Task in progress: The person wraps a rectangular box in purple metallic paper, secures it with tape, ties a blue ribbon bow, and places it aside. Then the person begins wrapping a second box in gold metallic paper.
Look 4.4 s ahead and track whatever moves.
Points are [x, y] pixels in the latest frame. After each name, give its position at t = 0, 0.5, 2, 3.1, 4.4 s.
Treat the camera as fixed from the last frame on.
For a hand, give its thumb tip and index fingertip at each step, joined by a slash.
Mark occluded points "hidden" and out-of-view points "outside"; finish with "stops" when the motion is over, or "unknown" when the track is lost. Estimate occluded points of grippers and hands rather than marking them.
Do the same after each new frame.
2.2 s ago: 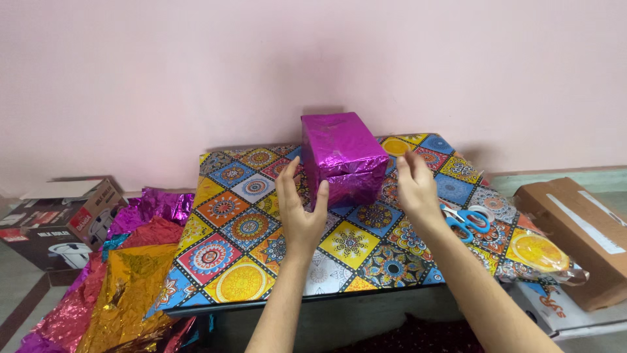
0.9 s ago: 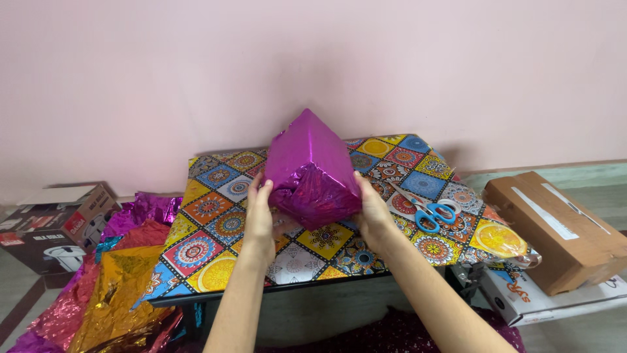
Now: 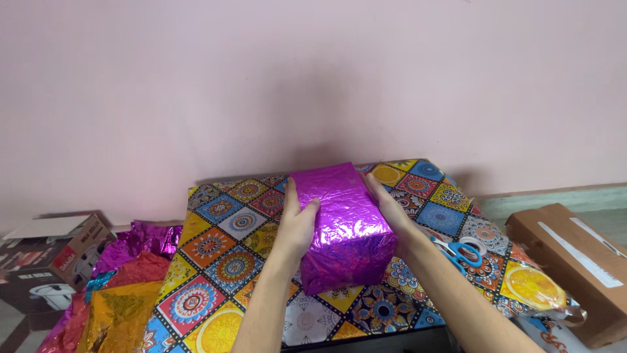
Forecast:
left hand: [315, 197]/[291, 178] [375, 214]/[325, 174] [382, 216]/[330, 174] [384, 213]/[329, 172] [328, 237]/[291, 204]
right hand: [370, 174]/[351, 177] [344, 192]/[351, 164] [354, 184]/[359, 178] [399, 237]/[405, 230] [380, 232]/[381, 201]

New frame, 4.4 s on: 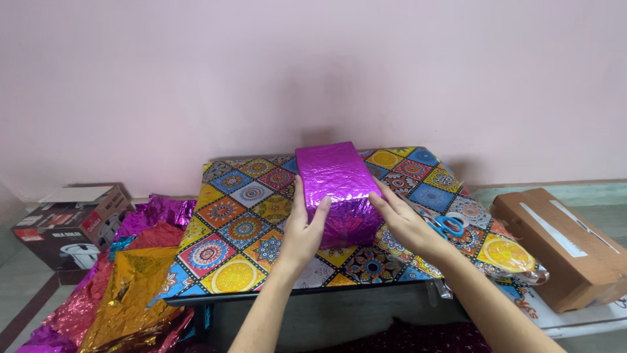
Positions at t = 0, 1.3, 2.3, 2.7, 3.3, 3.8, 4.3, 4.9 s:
purple foil-wrapped box: [338, 193] [221, 275] [221, 275] [221, 275] [221, 275] [221, 275] [347, 181] [366, 168]
blue ribbon pull bow: hidden outside outside [109, 351] [99, 307] [202, 200] [282, 214] [298, 188]
left hand: [329, 198]/[298, 173] outside outside outside outside [201, 264]/[206, 259] [283, 213]/[290, 210] [304, 203]/[306, 196]
right hand: [374, 195]/[377, 174] outside outside outside [107, 291]/[103, 302] [218, 201]/[227, 186] [320, 195]/[332, 174] [314, 206]/[317, 195]

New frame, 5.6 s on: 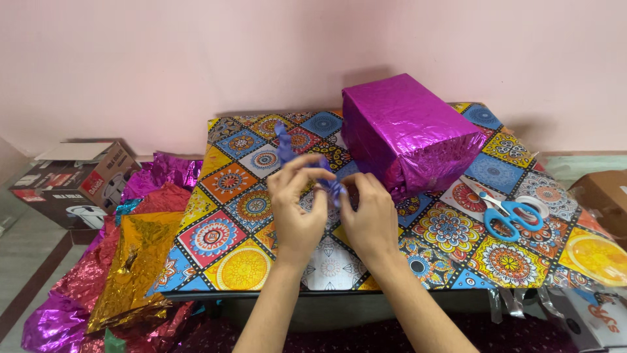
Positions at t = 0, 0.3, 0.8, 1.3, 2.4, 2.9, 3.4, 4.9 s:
blue ribbon pull bow: [318, 175] [317, 164] [309, 161] [312, 166] [308, 156] [311, 161] [321, 167] [340, 170]
left hand: [321, 191]/[327, 178] [343, 193]/[339, 193] [330, 182]/[335, 186] [316, 179]/[318, 188] [312, 174]/[311, 183] [313, 173]/[314, 173] [322, 180]/[321, 172] [332, 180]/[331, 178]
right hand: [342, 189]/[345, 185] [340, 189]/[341, 185] [339, 189]/[337, 182] [326, 203]/[333, 183] [329, 198]/[335, 185] [332, 198]/[330, 186] [331, 198]/[333, 185] [338, 185]/[347, 169]

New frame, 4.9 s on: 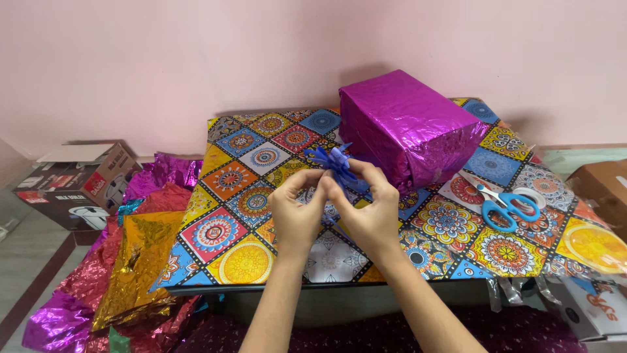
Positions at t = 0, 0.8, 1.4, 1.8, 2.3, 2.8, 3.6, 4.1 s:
blue ribbon pull bow: [335, 165] [358, 172] [365, 184] [376, 183] [380, 199] stops
left hand: [328, 175]/[327, 173] [222, 270]/[226, 267] [281, 228]/[273, 205] [374, 190]/[344, 167] [379, 201]/[354, 194] [378, 205]/[353, 206] stops
right hand: [333, 179]/[342, 163] [370, 173]/[364, 170] [376, 186]/[370, 179] [385, 189]/[381, 182] [458, 206]/[452, 198] [449, 249]/[451, 242] [441, 237]/[432, 226] [435, 240]/[430, 229]

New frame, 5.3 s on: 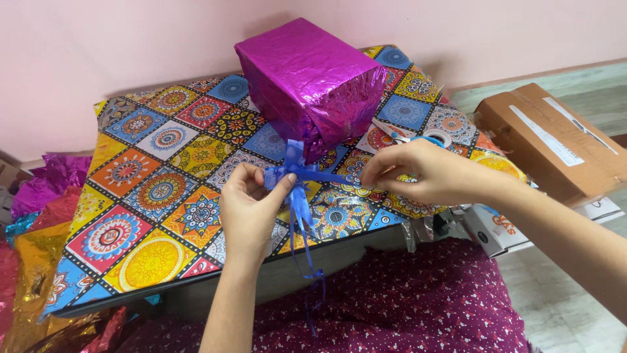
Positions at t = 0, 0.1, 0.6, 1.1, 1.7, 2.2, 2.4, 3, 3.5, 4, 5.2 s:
blue ribbon pull bow: [293, 173] [294, 173] [295, 173] [292, 173] [289, 172] [288, 171] [288, 172] [292, 173] [297, 178] [262, 183] [262, 183]
strip of clear tape: hidden hidden hidden hidden [453, 218] [453, 218] [453, 218] [453, 218] [460, 209] [463, 198] [387, 166]
left hand: [291, 177]/[264, 184] [292, 177]/[264, 183] [292, 176]/[265, 182] [290, 178]/[264, 184] [287, 177]/[262, 183] [287, 178]/[262, 183] [287, 177]/[263, 183] [289, 178]/[265, 181] [317, 182]/[282, 151] [478, 232]/[462, 206] [369, 184]/[378, 176]
right hand: [378, 191]/[365, 186] [380, 194]/[367, 183] [408, 134]/[424, 156] [446, 155]/[448, 153] [481, 184]/[478, 176] [475, 216]/[463, 203] [471, 214]/[471, 204] [473, 220]/[466, 197] [478, 206]/[478, 194] [475, 198]/[469, 192] [394, 153]/[388, 150]

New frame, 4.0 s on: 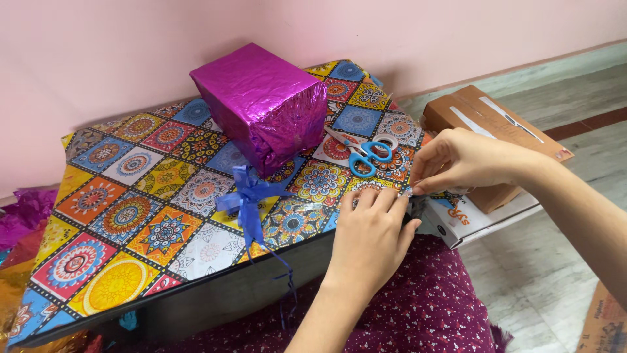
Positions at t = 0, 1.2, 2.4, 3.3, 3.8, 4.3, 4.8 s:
blue-handled scissors: [362, 153] [362, 153] [356, 160] [387, 158] [407, 184] [396, 182] [393, 181]
strip of clear tape: [408, 194] [338, 172] [316, 178] [315, 171] [316, 172] [320, 178] [322, 179]
left hand: [419, 224]/[404, 201] [322, 190]/[331, 182] [316, 179]/[320, 164] [317, 183]/[320, 158] [317, 183]/[319, 159] [322, 191]/[325, 164] [322, 191]/[326, 165]
right hand: [418, 193]/[415, 189] [341, 159]/[337, 157] [371, 162]/[373, 155] [395, 177]/[386, 157] [401, 203]/[391, 185] [398, 200]/[378, 182] [396, 197]/[375, 180]

